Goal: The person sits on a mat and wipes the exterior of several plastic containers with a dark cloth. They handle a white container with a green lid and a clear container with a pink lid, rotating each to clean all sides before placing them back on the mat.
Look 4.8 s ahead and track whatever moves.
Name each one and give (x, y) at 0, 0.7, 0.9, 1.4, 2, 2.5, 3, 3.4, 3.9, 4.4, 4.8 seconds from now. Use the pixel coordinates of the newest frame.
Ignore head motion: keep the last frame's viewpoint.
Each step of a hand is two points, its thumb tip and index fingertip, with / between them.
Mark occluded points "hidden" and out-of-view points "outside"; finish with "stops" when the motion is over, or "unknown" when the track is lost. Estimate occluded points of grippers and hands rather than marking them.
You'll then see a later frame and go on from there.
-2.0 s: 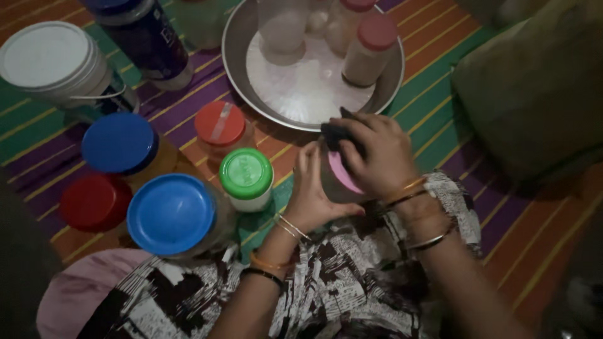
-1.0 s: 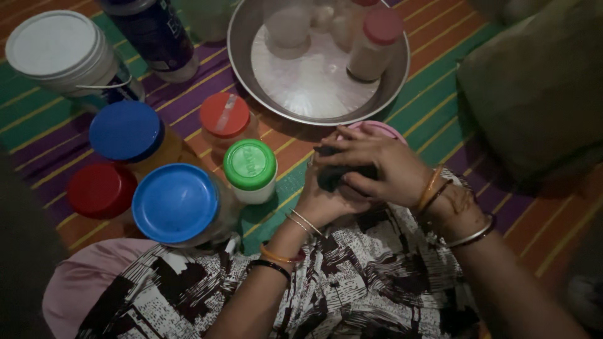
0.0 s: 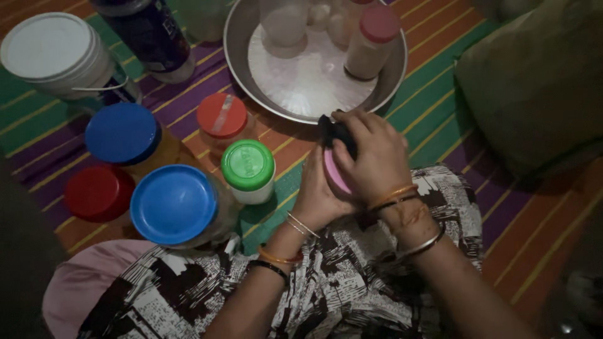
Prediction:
clear floral jar with pink lid: (354, 168) (348, 159) (354, 165) (355, 161) (354, 163) (354, 161) (357, 156) (354, 153) (356, 158) (347, 150) (351, 155)
dark cloth: (340, 135) (325, 124) (331, 146) (329, 119) (325, 126) (329, 148) (329, 110) (329, 137) (332, 136) (327, 110) (329, 128)
left hand: (364, 203)/(330, 137) (360, 186)/(313, 134) (358, 200)/(328, 137) (362, 184)/(321, 130) (361, 187)/(330, 134) (362, 192)/(353, 156) (357, 179)/(320, 126) (362, 183)/(336, 135) (364, 186)/(341, 136) (353, 179)/(311, 118) (363, 183)/(321, 115)
right hand: (338, 146)/(339, 117) (326, 135)/(327, 110) (330, 159)/(313, 133) (331, 127)/(333, 105) (323, 133)/(322, 106) (331, 163)/(311, 148) (327, 117)/(336, 95) (329, 148)/(315, 118) (330, 144)/(318, 113) (320, 117)/(321, 90) (328, 145)/(314, 114)

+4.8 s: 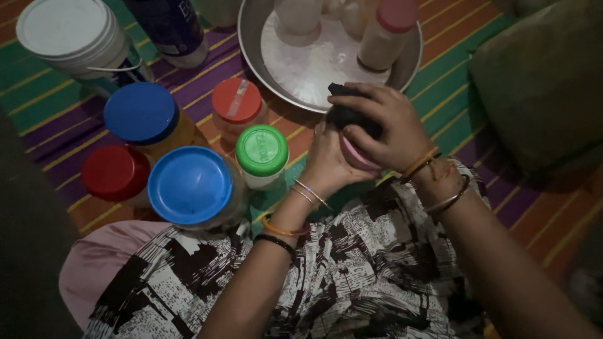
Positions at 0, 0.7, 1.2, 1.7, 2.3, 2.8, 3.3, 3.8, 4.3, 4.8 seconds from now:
clear floral jar with pink lid: (368, 144) (359, 140) (359, 139) (359, 136) stops
dark cloth: (351, 115) (342, 109) (337, 113) (363, 96) (352, 94) (359, 140) (394, 116) (340, 139) (394, 118) (392, 105)
left hand: (379, 173)/(340, 103) (370, 171)/(333, 98) (366, 171)/(342, 107) (364, 172)/(337, 96) (360, 174)/(333, 100) (363, 177)/(335, 101) (365, 176)/(336, 100) (359, 180)/(349, 124) (365, 174)/(336, 102) (365, 172)/(336, 101)
right hand: (349, 132)/(336, 101) (346, 122)/(338, 100) (338, 125)/(335, 111) (362, 105)/(379, 85) (352, 113)/(356, 78) (366, 169)/(348, 153) (410, 135)/(389, 132) (342, 149)/(319, 126) (412, 128)/(387, 121) (383, 116)/(399, 90)

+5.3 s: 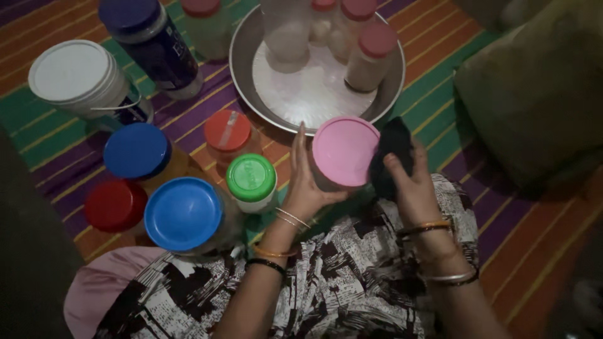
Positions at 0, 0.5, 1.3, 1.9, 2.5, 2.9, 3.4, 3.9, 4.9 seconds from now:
clear floral jar with pink lid: (344, 156) (350, 158) (339, 176) (341, 174) (350, 175) (342, 178) (352, 181) (346, 180) (350, 175)
dark cloth: (392, 153) (425, 167) (357, 166) (384, 140) (389, 138) (380, 146) (378, 152) (372, 159) (355, 169)
left hand: (351, 197)/(300, 125) (389, 180)/(361, 105) (345, 192)/(293, 148) (348, 204)/(293, 150) (353, 213)/(316, 153) (339, 196)/(285, 160) (346, 221)/(313, 161) (345, 216)/(297, 165) (344, 211)/(303, 163)
right hand: (389, 154)/(405, 133) (447, 151)/(423, 138) (372, 147)/(371, 129) (381, 141)/(389, 130) (381, 142)/(389, 135) (371, 148)/(382, 133) (369, 153)/(378, 142) (360, 163)/(366, 148) (348, 177)/(350, 160)

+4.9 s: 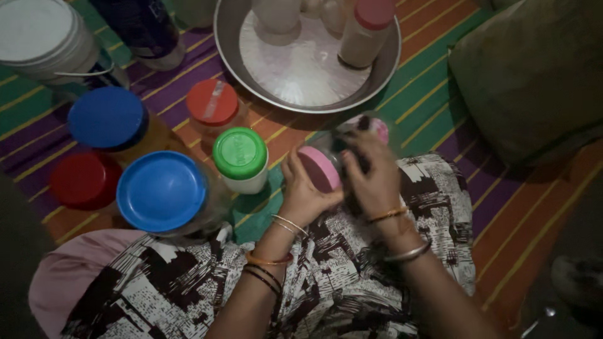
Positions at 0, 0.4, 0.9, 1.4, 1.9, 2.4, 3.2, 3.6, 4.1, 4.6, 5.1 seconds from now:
clear floral jar with pink lid: (347, 153) (348, 161) (343, 160) (348, 154) (346, 159) (351, 154) (339, 167) (343, 161) (336, 160) stops
dark cloth: (352, 146) (381, 125) (383, 121) (351, 143) (389, 113) (337, 159) (373, 117) (382, 114) (375, 132) (343, 148) (372, 129)
left hand: (340, 191)/(297, 140) (348, 209)/(326, 137) (347, 181)/(291, 149) (345, 201)/(301, 142) (346, 179)/(290, 146) (343, 195)/(303, 142) (336, 167)/(284, 153) (345, 180)/(290, 151) (339, 192)/(279, 148) (332, 205)/(286, 143) (335, 205)/(289, 141)
right hand: (345, 154)/(347, 136) (370, 125)/(375, 113) (376, 123)/(382, 113) (344, 146)/(347, 128) (381, 112)/(391, 107) (330, 167)/(329, 151) (363, 118)/(371, 109) (373, 115)/(383, 107) (366, 130)/(372, 114) (333, 150)/(335, 132) (358, 131)/(365, 119)

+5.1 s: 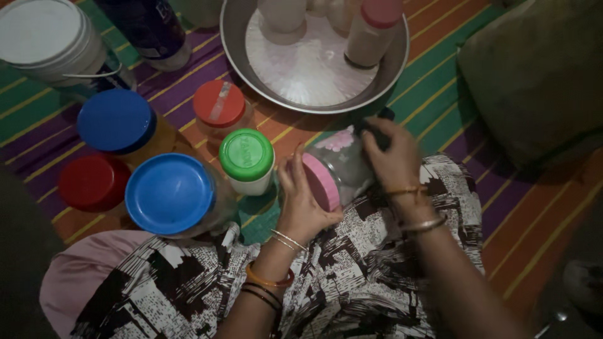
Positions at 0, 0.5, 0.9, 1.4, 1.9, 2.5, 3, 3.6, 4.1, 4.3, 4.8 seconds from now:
clear floral jar with pink lid: (342, 166) (340, 170) (350, 158) (344, 159) (354, 163) (354, 161) (350, 161) (351, 159) (353, 164) (345, 164) (350, 159)
dark cloth: (377, 132) (359, 138) (397, 115) (354, 148) (396, 118) (346, 158) (387, 115) (345, 153) (391, 121) (391, 122) (343, 158)
left hand: (339, 209)/(293, 144) (341, 213)/(313, 145) (351, 193)/(292, 141) (341, 197)/(283, 150) (347, 213)/(310, 146) (342, 221)/(316, 146) (355, 194)/(293, 141) (346, 205)/(294, 148) (353, 213)/(316, 147) (348, 191)/(286, 147) (344, 208)/(296, 147)
right hand: (363, 134)/(370, 121) (352, 141)/(357, 126) (388, 114)/(393, 112) (345, 150)/(348, 133) (381, 116)/(389, 109) (335, 162)/(337, 145) (377, 116)/(386, 108) (336, 160)/(334, 144) (379, 119)/(385, 115) (378, 119)/(386, 111) (335, 167)/(336, 148)

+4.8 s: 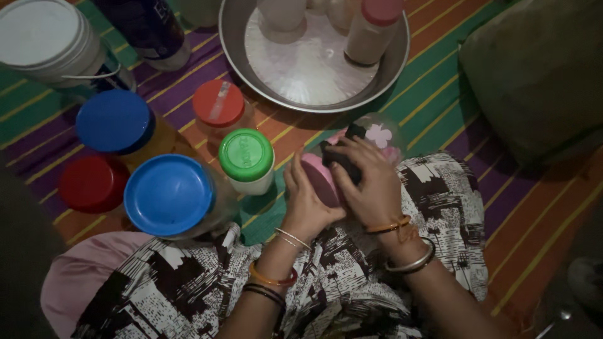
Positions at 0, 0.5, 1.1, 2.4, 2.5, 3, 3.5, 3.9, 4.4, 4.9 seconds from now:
dark cloth: (343, 158) (394, 113) (342, 162) (349, 157) (355, 148) (395, 115) (343, 155) (388, 114) (383, 129) (350, 143)
left hand: (344, 208)/(296, 147) (356, 210)/(313, 144) (345, 206)/(298, 142) (345, 195)/(288, 143) (349, 205)/(301, 140) (355, 194)/(291, 141) (345, 204)/(290, 144) (351, 215)/(330, 149) (352, 202)/(291, 143) (348, 211)/(320, 147)
right hand: (335, 167)/(336, 148) (382, 111)/(391, 107) (331, 170)/(332, 152) (339, 163)/(338, 146) (346, 153)/(344, 135) (382, 116)/(392, 108) (334, 166)/(332, 148) (371, 114)/(379, 106) (375, 133)/(377, 117) (342, 148)/(342, 134)

